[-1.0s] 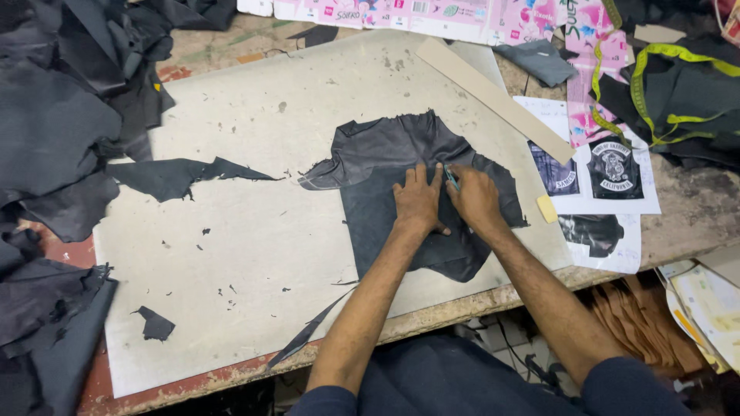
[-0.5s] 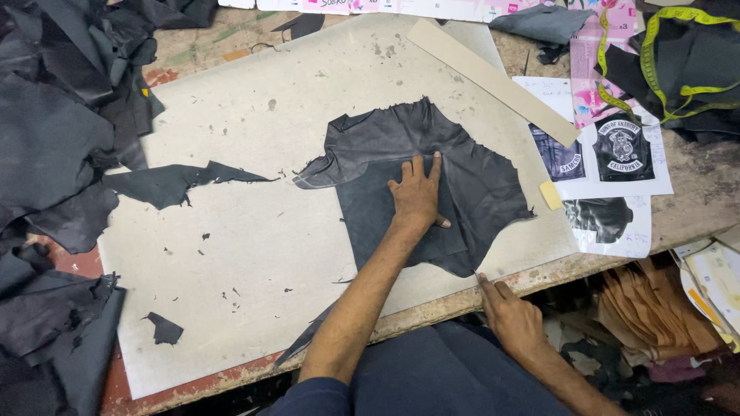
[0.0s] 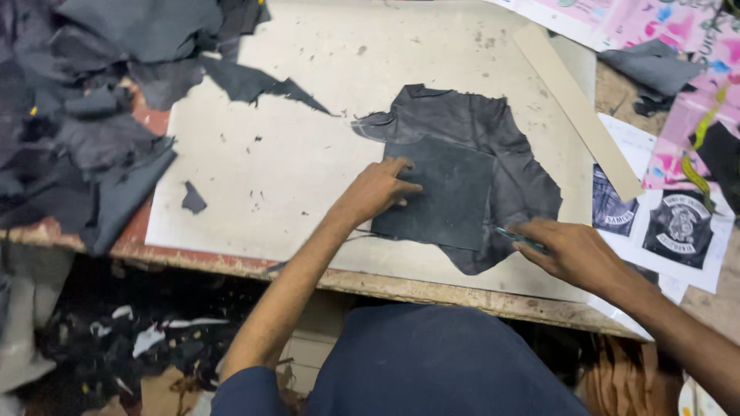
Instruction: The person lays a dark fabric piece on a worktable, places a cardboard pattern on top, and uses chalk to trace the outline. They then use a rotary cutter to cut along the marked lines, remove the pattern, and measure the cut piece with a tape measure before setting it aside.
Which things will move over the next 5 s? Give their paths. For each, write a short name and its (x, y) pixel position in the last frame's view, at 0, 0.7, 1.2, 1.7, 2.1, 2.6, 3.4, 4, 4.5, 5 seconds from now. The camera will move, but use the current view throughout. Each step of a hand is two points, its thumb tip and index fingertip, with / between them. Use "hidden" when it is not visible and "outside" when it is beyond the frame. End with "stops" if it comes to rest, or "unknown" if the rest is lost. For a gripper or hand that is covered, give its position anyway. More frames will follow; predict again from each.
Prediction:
teal-handled cutting knife: (523, 240) (376, 227) (409, 235) (500, 241) (489, 145) (394, 137) (441, 132) (454, 80) (545, 166) (575, 176)
squarish dark grey leather panel: (437, 194) (438, 169) (431, 173) (434, 183) (433, 185) (437, 204) (439, 200) (439, 184) (428, 187) (379, 199)
irregular black leather piece: (503, 144) (503, 144) (503, 144) (503, 144) (503, 144) (503, 144) (503, 144) (494, 136) (494, 133) (503, 148)
left hand: (404, 203)/(425, 187) (399, 195)/(396, 191) (384, 208)/(404, 192) (390, 199)/(397, 189) (395, 198)/(397, 181) (412, 204)/(395, 155) (414, 207)/(394, 155) (414, 196)/(394, 146) (378, 172)/(365, 170) (332, 195)/(322, 196)
right hand: (513, 249)/(506, 228) (393, 233)/(378, 224) (420, 239)/(404, 231) (524, 243)/(494, 239) (494, 156)/(486, 142) (398, 142)/(395, 134) (439, 144)/(414, 136) (445, 112)/(423, 113) (538, 174)/(533, 155) (502, 245)/(498, 230)

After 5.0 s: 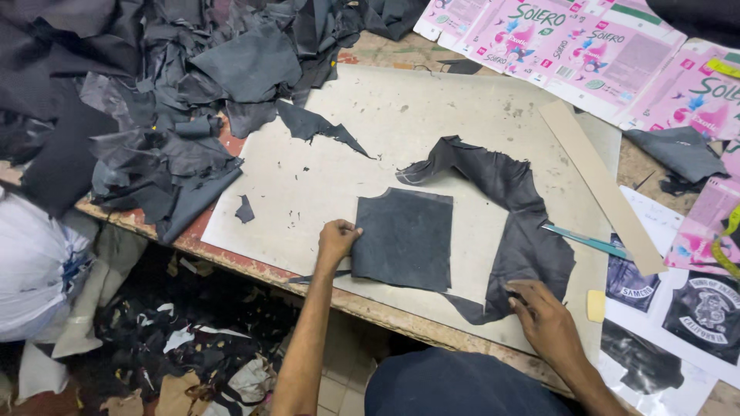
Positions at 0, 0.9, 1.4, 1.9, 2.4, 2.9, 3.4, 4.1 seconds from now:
squarish dark grey leather panel: (404, 240) outside outside outside outside outside outside outside
yellow tape measure: (723, 245) (723, 245) (723, 245) (723, 245) (723, 245) (723, 245) outside (700, 259)
thin dark leather strip: (303, 278) (435, 331) (578, 378) outside (683, 408) (646, 392) (613, 377) (613, 377)
left hand: (361, 229)/(353, 229) outside (732, 398)/(729, 402) outside outside (718, 340)/(738, 334) outside (649, 322)/(669, 302)
right hand: (511, 301)/(509, 286) (582, 378)/(559, 339) outside outside outside outside outside outside/(726, 238)

